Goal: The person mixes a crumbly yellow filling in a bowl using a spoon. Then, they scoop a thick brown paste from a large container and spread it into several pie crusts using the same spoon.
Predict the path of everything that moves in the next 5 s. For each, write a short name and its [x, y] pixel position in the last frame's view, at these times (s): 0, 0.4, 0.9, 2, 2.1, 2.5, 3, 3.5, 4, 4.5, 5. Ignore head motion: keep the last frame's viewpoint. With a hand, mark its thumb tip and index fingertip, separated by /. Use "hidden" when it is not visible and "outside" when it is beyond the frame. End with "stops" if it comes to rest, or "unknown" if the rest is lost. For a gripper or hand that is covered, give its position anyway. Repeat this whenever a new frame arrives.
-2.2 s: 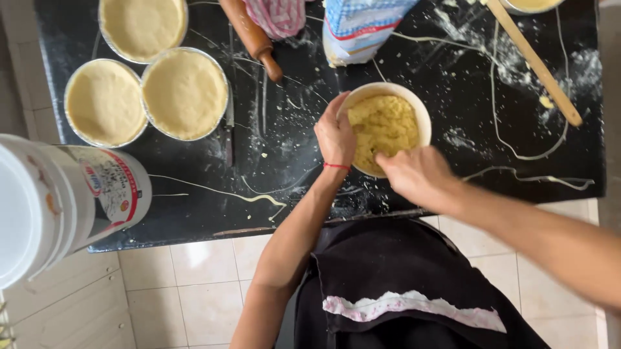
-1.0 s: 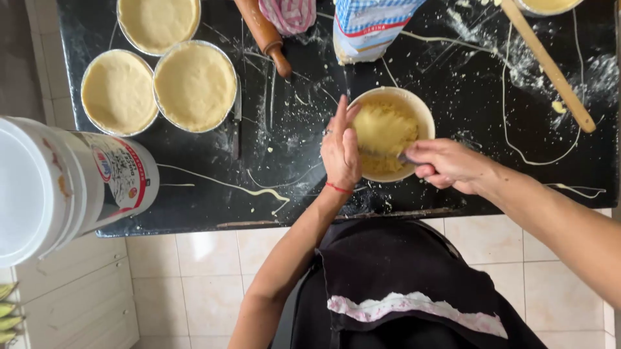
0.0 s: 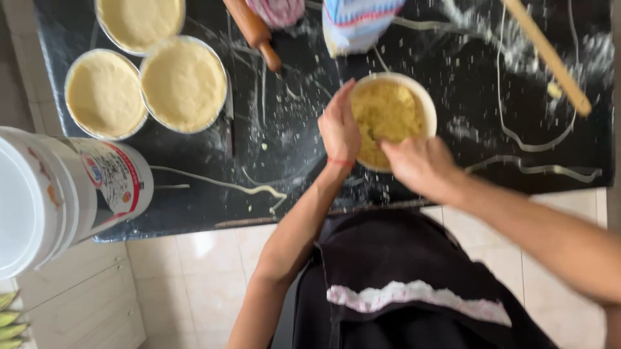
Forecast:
metal spoon with dark handle: [376, 139] [376, 140] [419, 145] [404, 136] [398, 120] [389, 109] [372, 141] [376, 153] [399, 128] [437, 141] [432, 119]
left hand: [345, 108]/[354, 88] [348, 110]/[354, 90] [349, 107]/[352, 91] [352, 110]/[354, 96] [352, 111]/[353, 97] [354, 103]/[354, 91] [346, 105]/[348, 93] [346, 112]/[347, 98] [380, 141]/[382, 114] [388, 125]/[398, 114] [395, 109]/[383, 107]
right hand: [391, 153]/[388, 156] [399, 145]/[390, 146] [429, 147]/[429, 160] [414, 138]/[407, 140] [411, 136]/[409, 142] [392, 138]/[382, 145] [390, 145]/[382, 132] [397, 157]/[385, 155] [406, 134]/[414, 141] [461, 140]/[473, 144] [438, 124]/[458, 127]

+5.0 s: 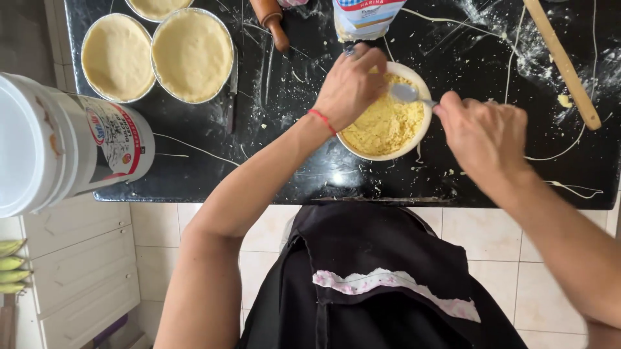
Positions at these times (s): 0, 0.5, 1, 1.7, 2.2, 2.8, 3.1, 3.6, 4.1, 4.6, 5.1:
metal spoon with dark handle: [427, 102] [394, 90] [415, 136] [390, 134] [397, 128] [426, 114] [437, 91] [173, 122] [215, 88] [244, 92] [231, 92]
white bowl of crumbly yellow filling: [383, 111] [381, 111] [386, 114] [376, 125] [367, 120] stops
round white bucket lid: [17, 145] [17, 145] [17, 145] [17, 145] [17, 145] [17, 145] [17, 145] outside outside outside outside
left hand: [391, 88]/[380, 85] [351, 89]/[355, 63] [341, 85]/[342, 67] [336, 99]/[340, 81] [392, 153]/[386, 117] [350, 182]/[344, 145] [185, 166]/[211, 160] [65, 166]/[46, 172] [61, 156]/[45, 163] [44, 187]/[23, 188] [36, 190]/[10, 190]
right hand: [432, 108]/[452, 113] [417, 121]/[409, 114] [416, 139]/[435, 152] [407, 134]/[407, 137] [403, 136]/[408, 129] [436, 130]/[440, 121] [448, 111]/[452, 97] [182, 129]/[192, 120] [217, 113]/[228, 111] [239, 116]/[257, 117] [226, 119]/[245, 121]

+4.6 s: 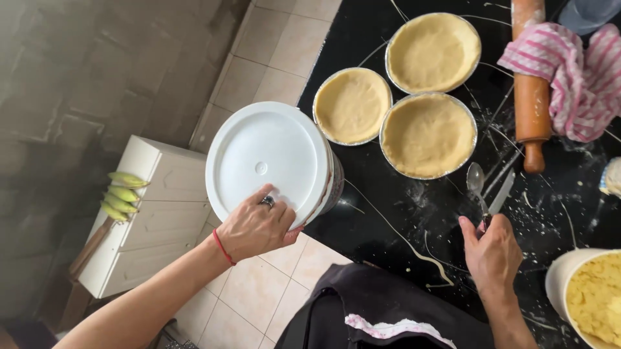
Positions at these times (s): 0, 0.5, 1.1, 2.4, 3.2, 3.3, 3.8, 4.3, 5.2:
metal spoon with dark handle: [482, 202] [478, 201] [473, 211] [318, 174] [277, 176] [274, 192] [434, 133] [471, 142] [289, 124]
round white bucket lid: [266, 167] [265, 166] [183, 76] [392, 5] stops
left hand: [301, 225]/[282, 216] [296, 226]/[276, 215] [158, 52]/[166, 64] [255, 14]/[274, 23] [303, 271]/[306, 262] [322, 266]/[326, 258] [380, 198]/[376, 186] [409, 153]/[399, 143] [360, 221]/[364, 208]
right hand: [462, 220]/[483, 232] [458, 222]/[476, 234] [449, 234]/[470, 251] [345, 189]/[346, 187] [279, 173]/[291, 169] [275, 180]/[286, 177] [439, 141]/[472, 143] [474, 153]/[497, 158] [299, 126]/[324, 120]

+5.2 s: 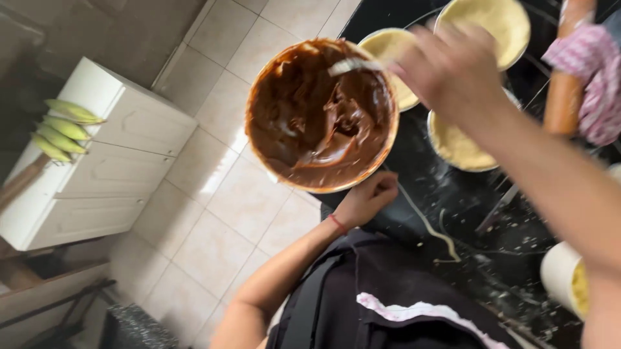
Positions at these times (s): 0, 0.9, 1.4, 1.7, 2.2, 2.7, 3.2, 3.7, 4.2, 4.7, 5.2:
metal spoon with dark handle: [374, 65] [373, 143] [443, 51] [426, 67] [414, 23] [369, 86] [379, 134] [436, 52] [521, 27] outside [338, 71]
left hand: [395, 192]/[397, 180] [361, 218]/[373, 213] [171, 153]/[167, 142] [166, 157]/[161, 149] [203, 159]/[198, 145] [244, 191]/[234, 157] [228, 197]/[233, 156] [225, 189]/[207, 142] [218, 169]/[180, 131] [204, 174]/[176, 133] [219, 212]/[221, 171]
right hand: [386, 69]/[420, 68] [378, 133]/[408, 136] [453, 46]/[469, 57] [426, 67]/[442, 74] [430, 26]/[447, 31] [378, 81]/[410, 72] [385, 125]/[416, 124] [462, 41]/[486, 50] [534, 24]/[546, 35] outside/[562, 8] [363, 59]/[369, 75]

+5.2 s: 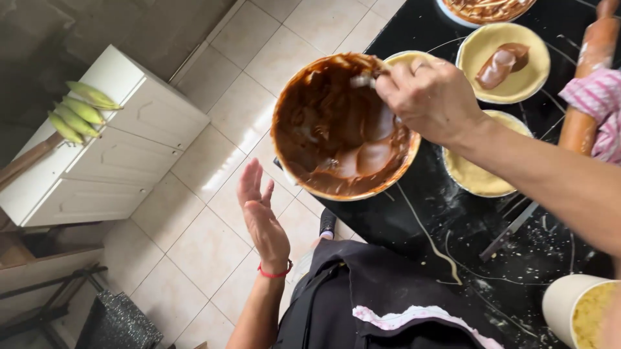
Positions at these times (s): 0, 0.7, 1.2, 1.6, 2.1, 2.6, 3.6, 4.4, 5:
metal spoon with dark handle: [373, 82] [486, 127] [551, 192] [513, 224] [477, 243] [477, 260] [477, 261] [456, 260] [475, 243]
pie crust in round foil tin: [487, 154] [487, 154] [493, 152] [458, 198] [453, 215] [450, 217] [442, 232] [449, 231] [446, 229]
left hand: [246, 204]/[249, 165] [388, 262]/[407, 254] [461, 147]/[452, 139] [426, 212]/[413, 196] [476, 274]/[487, 232] [483, 250]/[466, 224] [404, 203]/[405, 177] [411, 205]/[407, 177] [412, 196]/[416, 172]
right hand: [398, 74]/[402, 90] [512, 122]/[524, 139] [561, 201]/[567, 207] [521, 231]/[532, 231] [490, 251]/[497, 259] [486, 275]/[496, 280] [487, 269]/[488, 275] [461, 273]/[463, 285] [479, 253]/[486, 261]

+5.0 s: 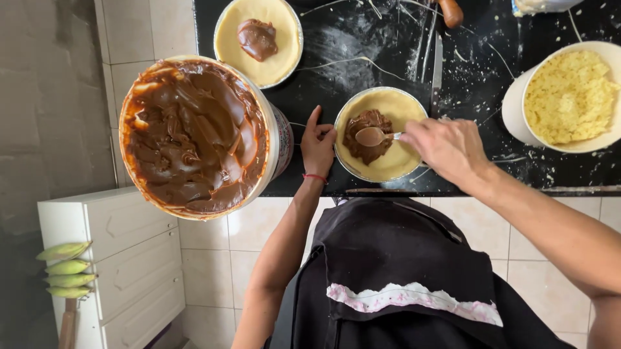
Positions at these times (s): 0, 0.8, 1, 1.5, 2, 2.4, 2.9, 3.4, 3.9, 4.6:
metal spoon with dark handle: [393, 136] [404, 116] [406, 130] [400, 129] [419, 126] [410, 105] [419, 132] [404, 137] [406, 138] [427, 124]
pie crust in round foil tin: [381, 134] [387, 128] [389, 132] [389, 134] [387, 125] [389, 123] [388, 121] [387, 120] [389, 120] [387, 115]
left hand: [332, 131]/[319, 108] [337, 148]/[322, 124] [337, 117]/[333, 99] [343, 120]/[338, 92] [349, 91]/[345, 70] [351, 96]/[349, 71] [342, 106]/[335, 80] [342, 106]/[336, 81] [343, 105]/[336, 79] [335, 92]/[326, 71]
right hand: [401, 142]/[413, 143] [417, 123]/[430, 123] [415, 135]/[428, 136] [405, 133]/[417, 134] [434, 122]/[436, 114] [420, 107]/[432, 107] [428, 130]/[437, 132] [412, 130]/[428, 133] [410, 137]/[424, 139] [442, 119]/[446, 108]

